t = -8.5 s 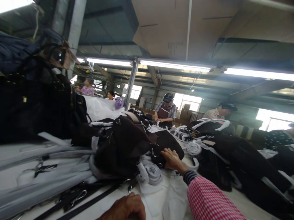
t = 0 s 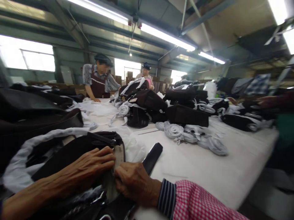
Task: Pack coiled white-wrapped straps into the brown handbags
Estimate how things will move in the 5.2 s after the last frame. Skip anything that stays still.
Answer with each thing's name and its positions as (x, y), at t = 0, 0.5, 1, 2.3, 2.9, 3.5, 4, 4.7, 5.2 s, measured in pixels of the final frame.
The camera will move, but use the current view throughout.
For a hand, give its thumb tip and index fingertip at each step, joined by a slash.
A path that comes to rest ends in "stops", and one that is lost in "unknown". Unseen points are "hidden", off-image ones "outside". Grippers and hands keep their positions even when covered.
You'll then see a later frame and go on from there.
dark brown handbag with white-wrapped handles: (90, 180) (88, 181) (83, 191) (46, 208) (76, 203) (86, 194) (87, 191) (91, 194) (90, 194)
small green tag: hidden hidden hidden hidden hidden (134, 151) (116, 159) hidden hidden
right hand: (117, 182)/(118, 182) (161, 159)/(161, 157) (168, 170)/(166, 162) (121, 203)/(126, 198) (143, 188)/(138, 194) (136, 154)/(141, 155) (119, 158)/(122, 160) (115, 162)/(115, 166) (115, 169)/(118, 169)

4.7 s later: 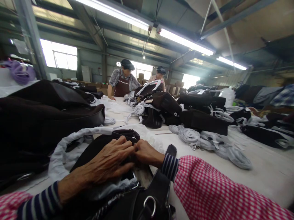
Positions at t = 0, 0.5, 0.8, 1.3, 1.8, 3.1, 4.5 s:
dark brown handbag with white-wrapped handles: (117, 180) (117, 180) (118, 185) (117, 185) (120, 184) (127, 177) (124, 181)
left hand: (132, 163)/(133, 159) (129, 155)/(125, 160) (130, 158)/(123, 166) (130, 159)/(123, 166) (129, 154)/(132, 158) (131, 146)/(140, 144) (136, 145)/(138, 148)
right hand: (136, 156)/(136, 159) (137, 163)/(140, 162) (143, 179)/(143, 174) (142, 176)/(142, 175) (142, 175)/(141, 173) (145, 147)/(144, 152) (161, 147)/(160, 149)

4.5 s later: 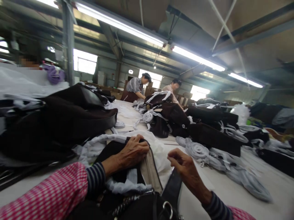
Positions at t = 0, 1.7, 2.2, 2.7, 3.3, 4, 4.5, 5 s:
dark brown handbag with white-wrapped handles: (131, 186) hidden hidden (127, 151) (128, 164) (129, 177) (133, 173) (133, 174)
coiled white-wrapped strap: (198, 151) (198, 151) (198, 151) (198, 151) (198, 152) (204, 170) (216, 181) (236, 179)
right hand: (169, 158)/(168, 159) (118, 129)/(117, 124) (117, 129)/(119, 125) (131, 131)/(130, 123) (194, 149)/(195, 142) (205, 167)/(205, 164) (216, 176)/(214, 168) (236, 174)/(231, 168)

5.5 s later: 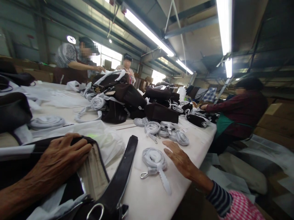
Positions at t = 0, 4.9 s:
coiled white-wrapped strap: (153, 159) (162, 162)
right hand: (166, 152)/(161, 144) (164, 151)/(161, 155)

